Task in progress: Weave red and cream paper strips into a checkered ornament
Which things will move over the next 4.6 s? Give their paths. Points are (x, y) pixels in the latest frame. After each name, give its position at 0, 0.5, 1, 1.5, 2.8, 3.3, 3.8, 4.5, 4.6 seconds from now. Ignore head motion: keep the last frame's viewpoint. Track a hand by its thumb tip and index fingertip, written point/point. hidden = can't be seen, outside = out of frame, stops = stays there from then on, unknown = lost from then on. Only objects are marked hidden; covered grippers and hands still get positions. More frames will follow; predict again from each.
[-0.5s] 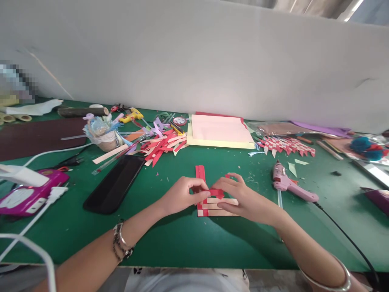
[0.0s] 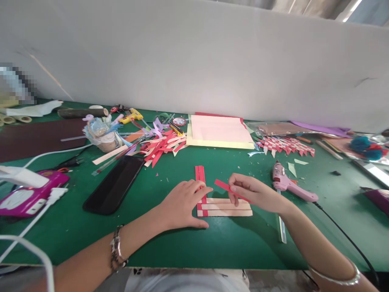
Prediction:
folded red paper strip: (233, 191) (241, 186) (241, 187) (242, 189) (236, 197) (235, 194) stops
red and cream woven paper piece: (211, 204) (204, 188) (204, 182) stops
left hand: (210, 228)/(212, 192) (193, 192)/(196, 180) (214, 202)/(215, 191) (216, 189)/(213, 187) (212, 180)/(217, 177) stops
right hand: (230, 187)/(233, 194) (238, 183)/(234, 180) (236, 185)/(233, 189) (237, 187)/(234, 191) (235, 196)/(243, 204) (235, 193)/(239, 200) (233, 190)/(238, 197) (235, 192)/(244, 198) (234, 191)/(242, 197)

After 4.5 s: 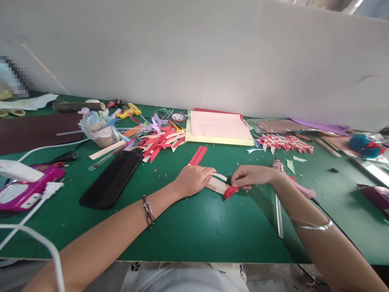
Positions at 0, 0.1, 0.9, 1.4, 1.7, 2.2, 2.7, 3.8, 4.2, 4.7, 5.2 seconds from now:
folded red paper strip: (233, 190) (233, 190) (225, 189) (222, 190) (226, 187) stops
left hand: (210, 176)/(215, 174) (210, 176)/(215, 174) (209, 177)/(214, 174) (209, 175)/(212, 178) (207, 167)/(214, 170) (197, 159)/(205, 159) (194, 172)/(201, 158) (205, 178)/(200, 175) (206, 183)/(201, 175) (205, 179)/(201, 177) (205, 178)/(202, 177)
right hand: (233, 187)/(242, 193) (232, 186)/(240, 193) (225, 186)/(231, 193) (222, 189)/(226, 195) (225, 191)/(223, 194) (224, 191)/(221, 193) (225, 190)/(221, 194) (226, 192)/(224, 191) stops

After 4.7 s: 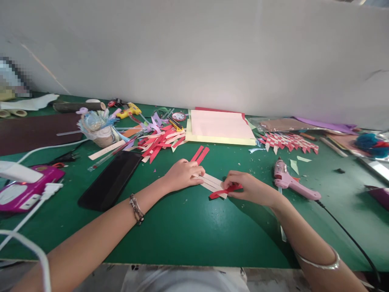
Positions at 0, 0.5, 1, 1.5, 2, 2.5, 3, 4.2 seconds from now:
left hand: (205, 180)/(201, 177) (205, 179)/(202, 177) (205, 180)/(202, 178) (198, 181)/(202, 178) (191, 163)/(198, 151) (193, 172)/(194, 175) (200, 183)/(203, 178) (194, 179)/(194, 170)
right hand: (229, 192)/(226, 193) (227, 192)/(224, 193) (230, 190)/(223, 190) (229, 193)/(224, 190) (230, 193)/(211, 187) (230, 193)/(212, 187) (229, 193)/(214, 187) (231, 193)/(215, 186)

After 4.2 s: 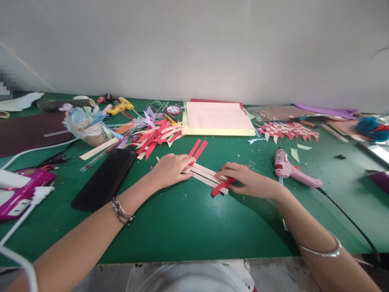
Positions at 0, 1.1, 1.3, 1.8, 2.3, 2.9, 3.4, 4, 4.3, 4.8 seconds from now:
left hand: (192, 173)/(192, 165) (194, 169)/(200, 172) (196, 170)/(201, 172) (188, 162)/(191, 163) (185, 161)/(190, 161) (196, 175)/(197, 169) (195, 173)/(197, 169) (184, 158)/(191, 163) stops
right hand: (230, 186)/(214, 180) (233, 183)/(224, 183) (232, 183)/(224, 183) (230, 181)/(222, 183) (229, 182)/(219, 177) (233, 187)/(218, 176) (231, 182)/(220, 175) (230, 182)/(221, 176) (230, 180)/(220, 173) (227, 177)/(219, 175)

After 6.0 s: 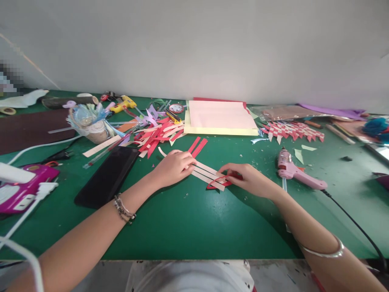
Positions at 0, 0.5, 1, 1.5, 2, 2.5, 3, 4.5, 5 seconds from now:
folded red paper strip: (225, 182) (224, 182) (225, 183) (224, 183) (224, 182) (221, 183) (220, 181) (218, 177) (217, 178)
left hand: (194, 165)/(197, 167) (194, 170)/(198, 167) (193, 171)/(195, 158) (196, 172)/(200, 169) (193, 175)/(199, 168) (189, 173)/(197, 160) (193, 172)/(199, 164) (197, 171)/(198, 168) (196, 170)/(199, 166)
right hand: (229, 178)/(219, 176) (229, 181)/(220, 177) (231, 192)/(217, 176) (231, 191)/(218, 177) (235, 184)/(218, 176) (225, 186)/(215, 179) (226, 182)/(217, 178) (223, 180)/(221, 182) (222, 181)/(217, 181)

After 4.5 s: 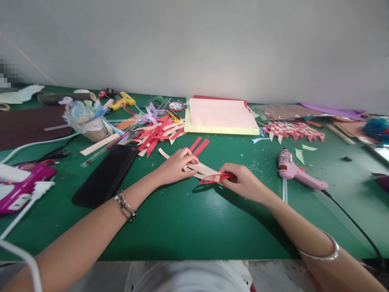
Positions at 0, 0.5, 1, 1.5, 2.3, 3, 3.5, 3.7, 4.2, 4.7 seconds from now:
left hand: (197, 171)/(198, 167) (196, 170)/(199, 166) (194, 160)/(198, 165) (195, 159)/(199, 164) (194, 160)/(199, 166) (193, 160)/(197, 166) (196, 161)/(198, 166) (196, 161)/(198, 167) (197, 163)/(196, 166) (201, 167)/(200, 163)
right hand: (223, 180)/(221, 182) (222, 181)/(217, 181) (221, 178)/(217, 176) (223, 177)/(218, 175) (227, 171)/(219, 167) (226, 171)/(217, 169) (224, 175)/(214, 178) (225, 174)/(216, 177) (228, 169)/(219, 170) (227, 169)/(219, 170)

